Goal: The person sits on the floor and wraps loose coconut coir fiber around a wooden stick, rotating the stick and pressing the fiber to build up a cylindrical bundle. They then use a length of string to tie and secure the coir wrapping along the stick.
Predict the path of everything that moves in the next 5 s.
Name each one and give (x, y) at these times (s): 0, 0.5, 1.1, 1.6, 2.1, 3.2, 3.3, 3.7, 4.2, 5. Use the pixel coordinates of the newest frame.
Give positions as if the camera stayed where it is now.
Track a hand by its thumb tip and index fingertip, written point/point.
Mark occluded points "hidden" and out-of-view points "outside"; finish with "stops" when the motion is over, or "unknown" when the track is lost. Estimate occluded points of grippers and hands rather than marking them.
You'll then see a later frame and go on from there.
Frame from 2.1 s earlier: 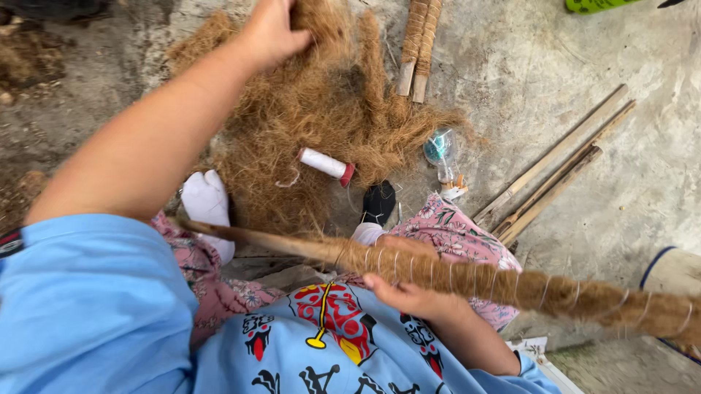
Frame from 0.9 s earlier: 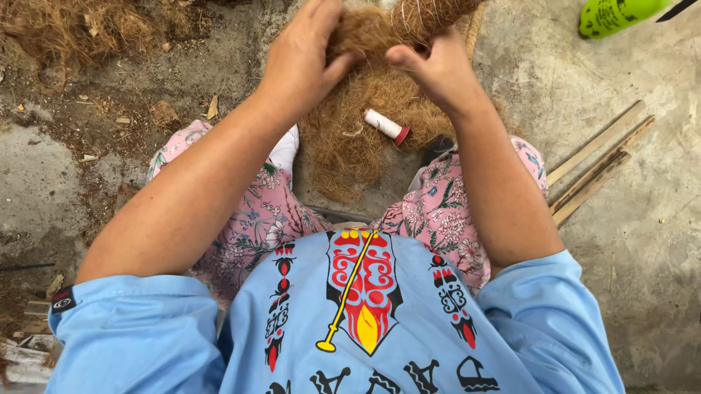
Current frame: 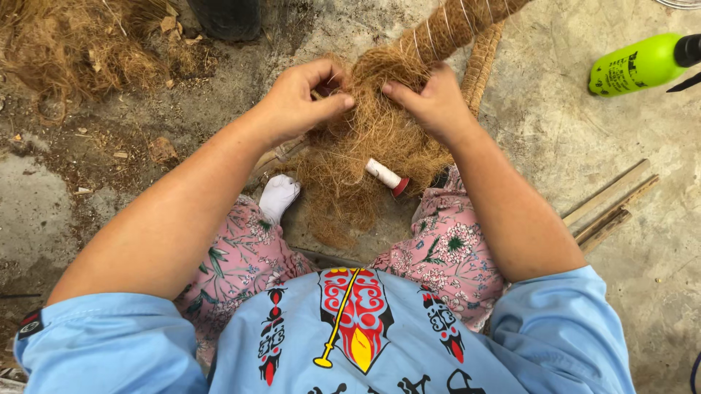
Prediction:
coir-wrapped wooden stick: (418, 50) (427, 68) (427, 63) (424, 64) (430, 66) (426, 59) (426, 58) (429, 64) (426, 63) (430, 68)
handful of brown coir fiber: (379, 85) (397, 100) (388, 89) (393, 98) (398, 90) (392, 84) (393, 84) (383, 95) (392, 75) (380, 88)
thin white string: (429, 39) (440, 59) (441, 53) (439, 50) (443, 54) (441, 46) (441, 47) (446, 51) hidden hidden
left hand: (350, 104)/(342, 93) (376, 112)/(366, 104) (358, 114)/(345, 76) (352, 129)/(369, 94) (363, 96)/(348, 93) (367, 100)/(378, 76) (367, 95)/(373, 73) (343, 125)/(347, 110) (359, 97)/(369, 71) (331, 112)/(324, 51)
right hand: (383, 89)/(425, 60) (392, 121)/(392, 100) (403, 112)/(402, 89) (383, 116)/(387, 83) (396, 118)/(404, 88) (394, 106)/(413, 65) (391, 105)/(407, 65) (405, 106)/(420, 78) (388, 116)/(399, 65) (393, 115)/(406, 74)

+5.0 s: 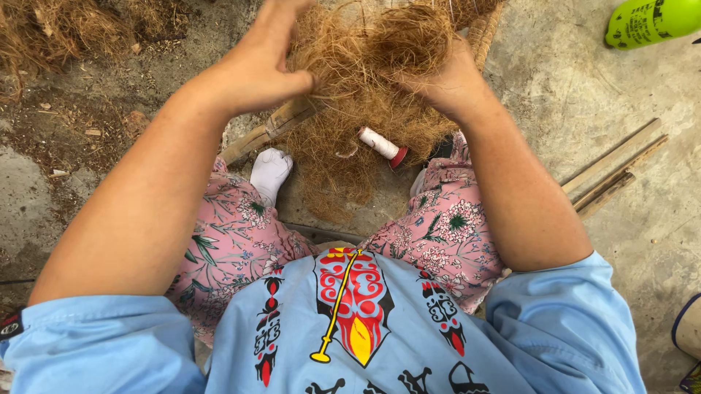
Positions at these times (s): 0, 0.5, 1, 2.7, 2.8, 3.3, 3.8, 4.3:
coir-wrapped wooden stick: (432, 24) (429, 25) (428, 27) (461, 41) (447, 38) (458, 23) (458, 31) (448, 26)
handful of brown coir fiber: (375, 49) (394, 42) (385, 52) (452, 72) (443, 65) (438, 41) (442, 56) (433, 51)
left hand: (321, 79)/(309, 6) (367, 32)/(362, 28) unknown
right hand: (389, 80)/(404, 32) (384, 78)/(389, 31) (398, 80)/(400, 63) (520, 1)/outside (492, 22)/outside (452, 56)/outside (453, 51)/outside (453, 38)/outside

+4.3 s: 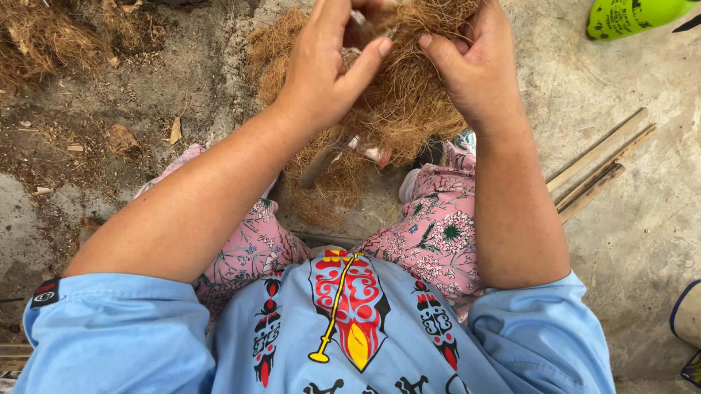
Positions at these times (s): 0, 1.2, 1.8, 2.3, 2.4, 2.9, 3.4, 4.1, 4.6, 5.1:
coir-wrapped wooden stick: (422, 27) (415, 27) (416, 28) (416, 25) (416, 26) (407, 31) (405, 36) (393, 35) (407, 37) (407, 28)
handful of brown coir fiber: (407, 53) (401, 41) (405, 42) (403, 43) (402, 44) (396, 45) (398, 47) (389, 45) (402, 48) (405, 36)
thin white string: hidden hidden hidden hidden hidden hidden hidden (426, 32) (435, 45) (427, 43)
left hand: (382, 46)/(368, 7) (379, 49)/outside (381, 45)/outside unknown
right hand: (428, 39)/outside (418, 47)/outside (411, 58)/outside (414, 42)/outside (416, 48)/outside (408, 56)/outside (402, 53)/outside (409, 64)/(443, 36) (444, 51)/(444, 34) (428, 52)/(430, 51)

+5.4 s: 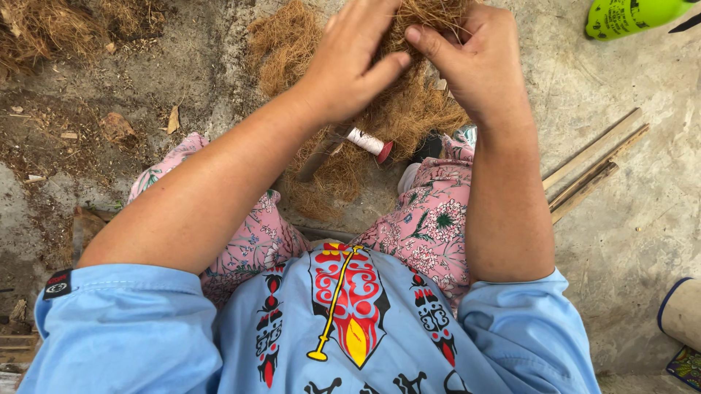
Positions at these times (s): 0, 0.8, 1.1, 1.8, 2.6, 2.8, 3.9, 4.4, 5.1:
coir-wrapped wooden stick: (422, 20) (421, 19) (419, 23) (410, 31) (411, 23) (401, 18) (417, 16) (417, 17) (426, 26)
handful of brown coir fiber: (412, 38) (392, 44) (409, 47) (399, 42) (401, 42) (392, 37) (405, 36) (403, 43) (407, 48)
thin white string: hidden hidden hidden hidden (438, 35) (424, 21) (425, 24) (450, 20) hidden
left hand: (398, 60)/outside (353, 37)/outside (406, 88)/(378, 15) (412, 64)/(406, 11) (390, 42)/outside (408, 30)/(411, 28) (389, 36)/(410, 15) (381, 20)/(417, 30) (388, 59)/(378, 25)
right hand: (410, 31)/(416, 3) (421, 27)/outside (413, 24)/outside (396, 46)/(404, 31) (398, 67)/(429, 40) (423, 62)/(444, 59) (419, 45)/(450, 72) (416, 29)/(449, 24) (432, 29)/(435, 8)

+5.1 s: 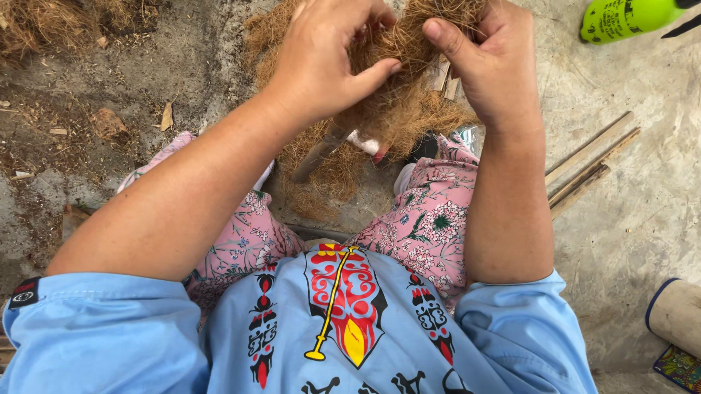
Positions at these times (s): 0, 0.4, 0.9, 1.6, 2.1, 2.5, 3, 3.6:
coir-wrapped wooden stick: (425, 27) (423, 24) (424, 26) (423, 25) (413, 28) (410, 36) (406, 45) (404, 56)
handful of brown coir fiber: (405, 49) (408, 46) (411, 46) (410, 47) (400, 47) (390, 64) (384, 79) (373, 98)
left hand: (386, 59)/(376, 25) (397, 40)/(395, 13) (412, 59)/(393, 37) (410, 69)/(410, 14) (406, 61)/outside (370, 7)/(426, 20) (385, 35)/(411, 34) (386, 33)/(417, 56)
right hand: (431, 30)/(435, 9) (420, 21)/(429, 13) (423, 23)/(432, 19) (417, 38)/(428, 22) (417, 41)/(424, 13) (412, 56)/(420, 10) (407, 70)/(410, 35) (408, 88)/(403, 60)

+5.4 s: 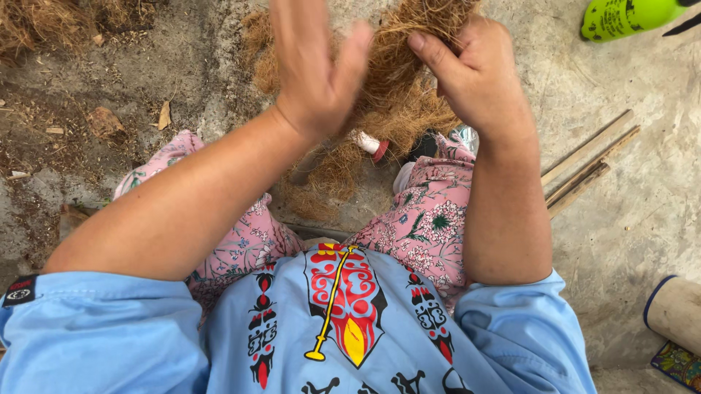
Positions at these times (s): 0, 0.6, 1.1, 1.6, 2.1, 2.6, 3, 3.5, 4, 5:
coir-wrapped wooden stick: (416, 31) (411, 33) (388, 27) (387, 25) (404, 47) (403, 41) (393, 28) (392, 27) (414, 64) (372, 40)
handful of brown coir fiber: (392, 60) (400, 54) (381, 43) (381, 41) (381, 77) (380, 69) (378, 48) (377, 48) (362, 113) (341, 82)
thin white string: hidden hidden (425, 15) (415, 25) (436, 18) (438, 13) (438, 6) (437, 4) (422, 57) (400, 52)
right hand: (416, 38)/(430, 58) (415, 40)/(431, 67) (397, 63)/(426, 49) (423, 44)/(448, 79) (402, 64)/(403, 28) (405, 40)/(407, 26) (428, 30)/outside (452, 17)/(459, 8) (427, 97)/(408, 39) (407, 64)/(420, 12)

